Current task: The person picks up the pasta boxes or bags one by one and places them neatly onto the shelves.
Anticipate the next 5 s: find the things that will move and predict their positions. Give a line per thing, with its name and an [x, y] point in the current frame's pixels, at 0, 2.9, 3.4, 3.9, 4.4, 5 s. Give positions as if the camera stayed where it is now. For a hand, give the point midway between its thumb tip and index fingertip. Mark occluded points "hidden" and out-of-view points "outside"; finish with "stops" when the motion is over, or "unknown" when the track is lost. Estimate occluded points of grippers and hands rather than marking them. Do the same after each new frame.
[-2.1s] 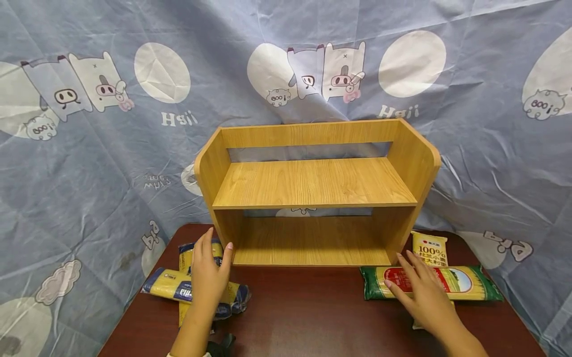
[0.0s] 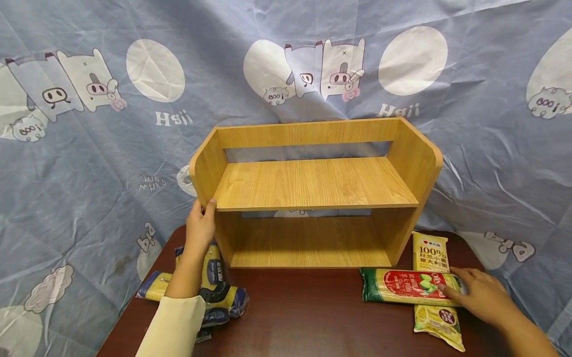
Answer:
green spaghetti bag with red label: [429, 286] [417, 315] [412, 306] [406, 296] [409, 274] [408, 254]
right hand: [453, 276] [454, 326] unknown

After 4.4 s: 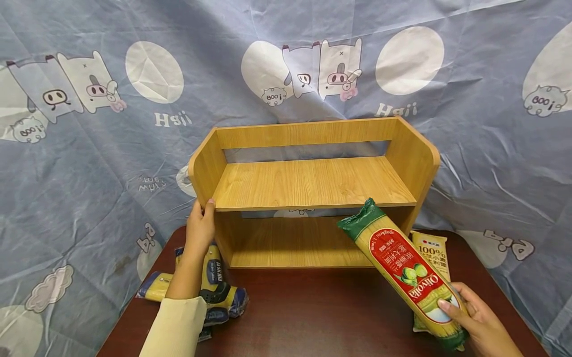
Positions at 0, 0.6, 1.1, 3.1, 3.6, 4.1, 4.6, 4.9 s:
green spaghetti bag with red label: [407, 273] [405, 252] [406, 238] hidden hidden [394, 198] stops
right hand: [446, 297] [441, 280] [438, 268] unknown

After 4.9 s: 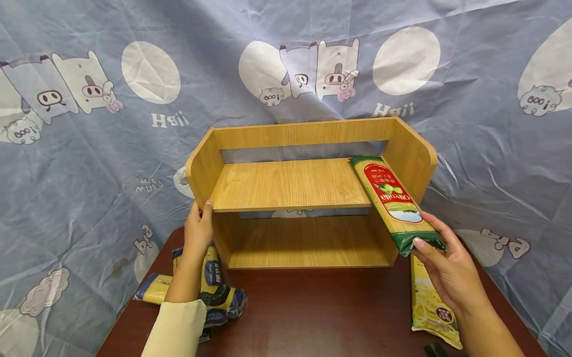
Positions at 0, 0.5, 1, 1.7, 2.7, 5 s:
green spaghetti bag with red label: [391, 195] [391, 192] [388, 187] stops
right hand: [425, 228] [420, 219] [416, 211] [414, 205] [433, 225] [454, 297]

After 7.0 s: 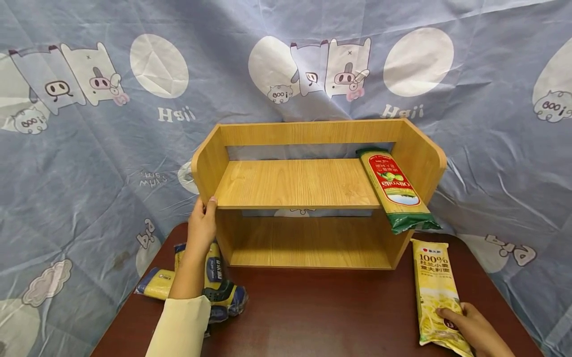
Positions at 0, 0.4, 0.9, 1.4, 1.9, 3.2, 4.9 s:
yellow spaghetti bag marked 100%: hidden [435, 291] [434, 290] [435, 287] [435, 284] [445, 277] [467, 256]

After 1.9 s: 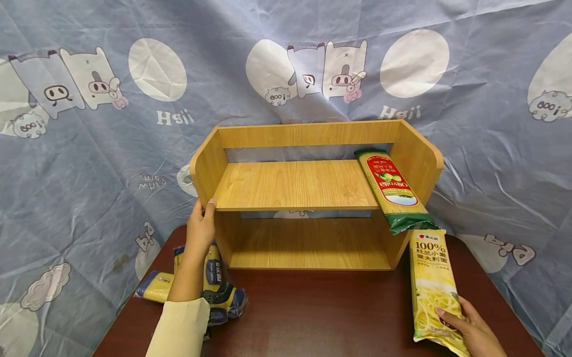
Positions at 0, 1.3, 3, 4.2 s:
yellow spaghetti bag marked 100%: [434, 285] [444, 278] [465, 256] hidden
right hand: [446, 298] [459, 296] [483, 278] unknown

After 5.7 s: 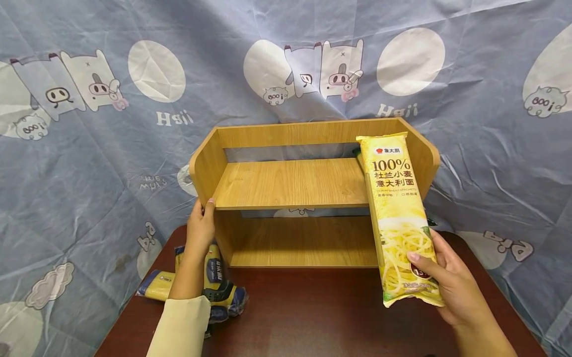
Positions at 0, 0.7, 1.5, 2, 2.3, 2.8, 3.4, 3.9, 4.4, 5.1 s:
yellow spaghetti bag marked 100%: [398, 215] [370, 218] [359, 219] [360, 210] [360, 208] [359, 209] [358, 209] [356, 202] [353, 193] [353, 187]
right hand: [419, 240] [390, 237] [376, 235] [376, 233] [379, 232] [384, 241] [378, 245] [378, 233] [377, 224] [377, 213]

